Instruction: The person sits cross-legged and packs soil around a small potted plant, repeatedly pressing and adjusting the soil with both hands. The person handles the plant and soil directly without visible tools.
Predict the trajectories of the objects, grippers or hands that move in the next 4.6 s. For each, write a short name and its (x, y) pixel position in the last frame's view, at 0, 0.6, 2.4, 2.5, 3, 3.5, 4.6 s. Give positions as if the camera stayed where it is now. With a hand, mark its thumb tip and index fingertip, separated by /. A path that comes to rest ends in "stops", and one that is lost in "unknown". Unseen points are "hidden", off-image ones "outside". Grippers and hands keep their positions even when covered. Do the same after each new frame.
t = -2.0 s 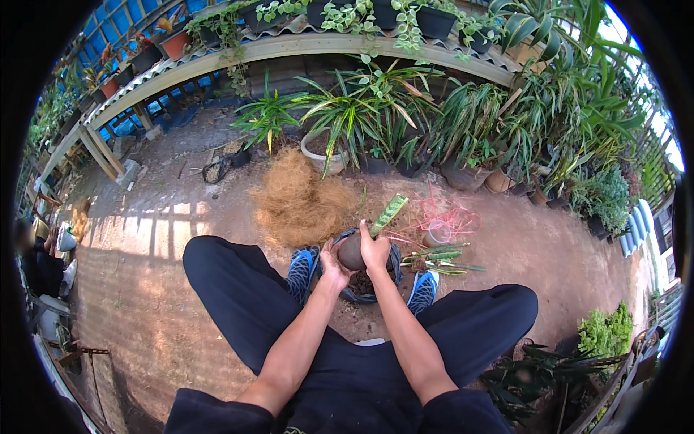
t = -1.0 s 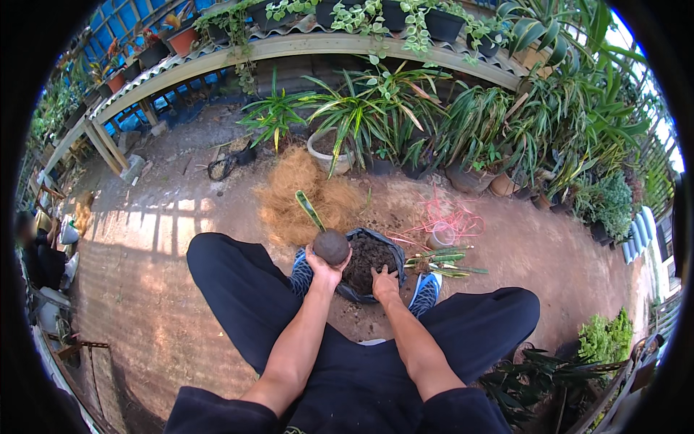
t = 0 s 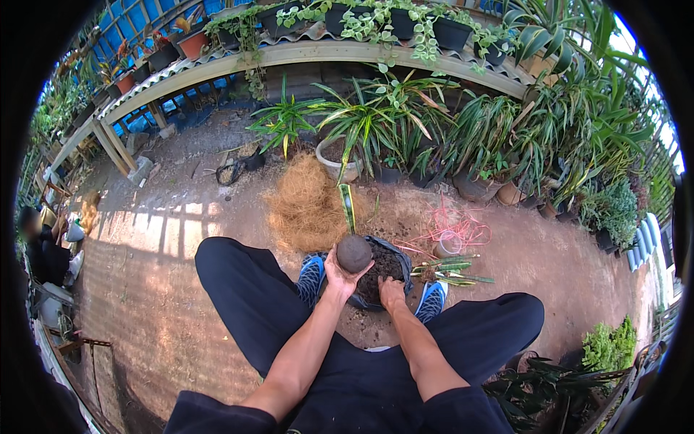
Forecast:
right hand: (383, 285)/(384, 277) (387, 290)/(382, 275) (380, 284)/(378, 285) (379, 285)/(379, 286) (386, 270)/(388, 270) (383, 266)/(382, 264) (383, 262)/(381, 254)

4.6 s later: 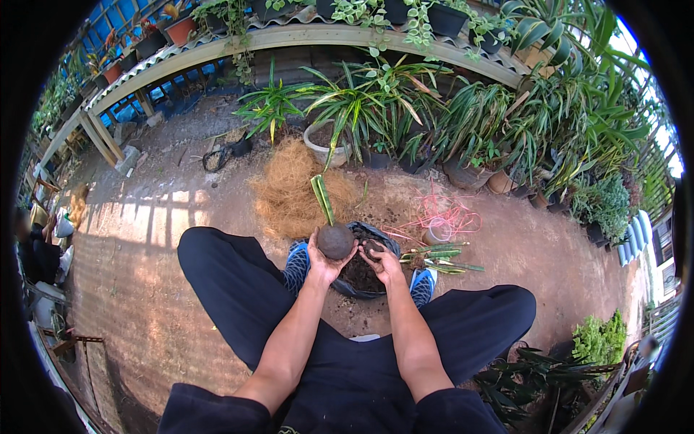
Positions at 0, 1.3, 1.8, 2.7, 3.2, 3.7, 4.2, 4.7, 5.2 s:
handful of dark soil: (373, 250) (375, 254) (376, 249) (382, 227) (374, 226) (356, 229) hidden hidden hidden
right hand: (371, 248)/(369, 240) (376, 240)/(375, 239) (378, 235)/(376, 236) (381, 224)/(381, 218) (370, 232)/(373, 217) (351, 240)/(356, 213) (337, 235)/(355, 216) (338, 231)/(349, 220) (337, 233)/(344, 225)

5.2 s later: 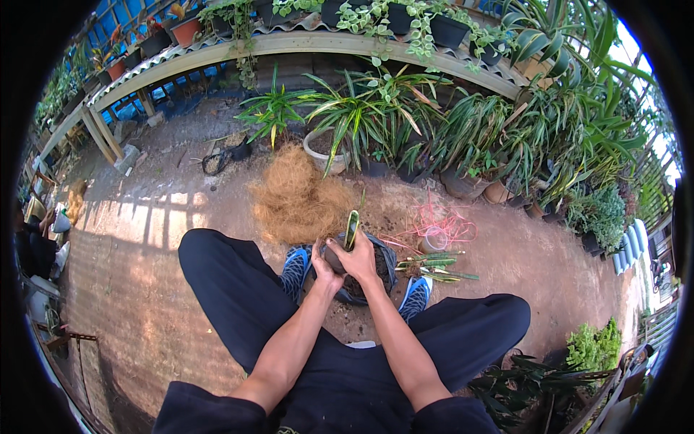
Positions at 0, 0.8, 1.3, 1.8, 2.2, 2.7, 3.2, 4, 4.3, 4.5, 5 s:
left hand: (318, 239)/(336, 234) (318, 242)/(339, 239) (318, 239)/(340, 238) (324, 234)/(350, 241) (324, 237)/(344, 237) (329, 239)/(348, 240) (331, 241)/(354, 245) (331, 233)/(351, 238) (328, 234)/(350, 237) (334, 234)/(350, 238) (335, 233)/(351, 240)
right hand: (335, 239)/(342, 232) (331, 249)/(339, 241) (331, 248)/(338, 238) (340, 243)/(342, 242) (338, 242)/(344, 236) (336, 251)/(336, 239) (335, 255)/(335, 248) (342, 241)/(349, 233) (342, 245)/(350, 231) (341, 244)/(350, 230) (339, 255)/(352, 229)

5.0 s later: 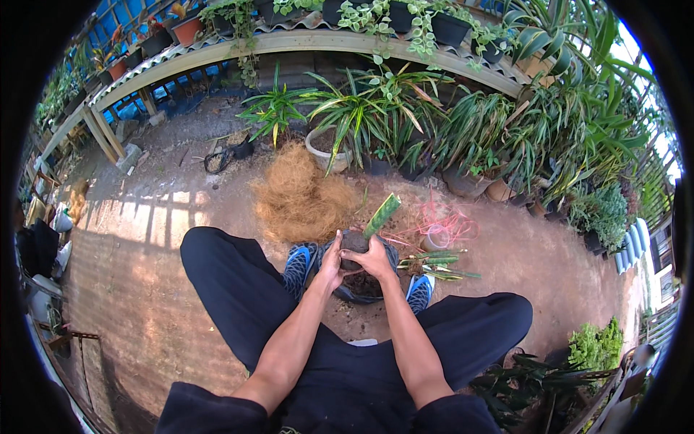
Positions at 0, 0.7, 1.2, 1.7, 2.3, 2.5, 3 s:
left hand: (337, 231)/(353, 238) (343, 232)/(355, 235) (340, 232)/(356, 234) (334, 231)/(355, 237) (315, 232)/(346, 237) (318, 233)/(348, 238) (335, 232)/(356, 235)

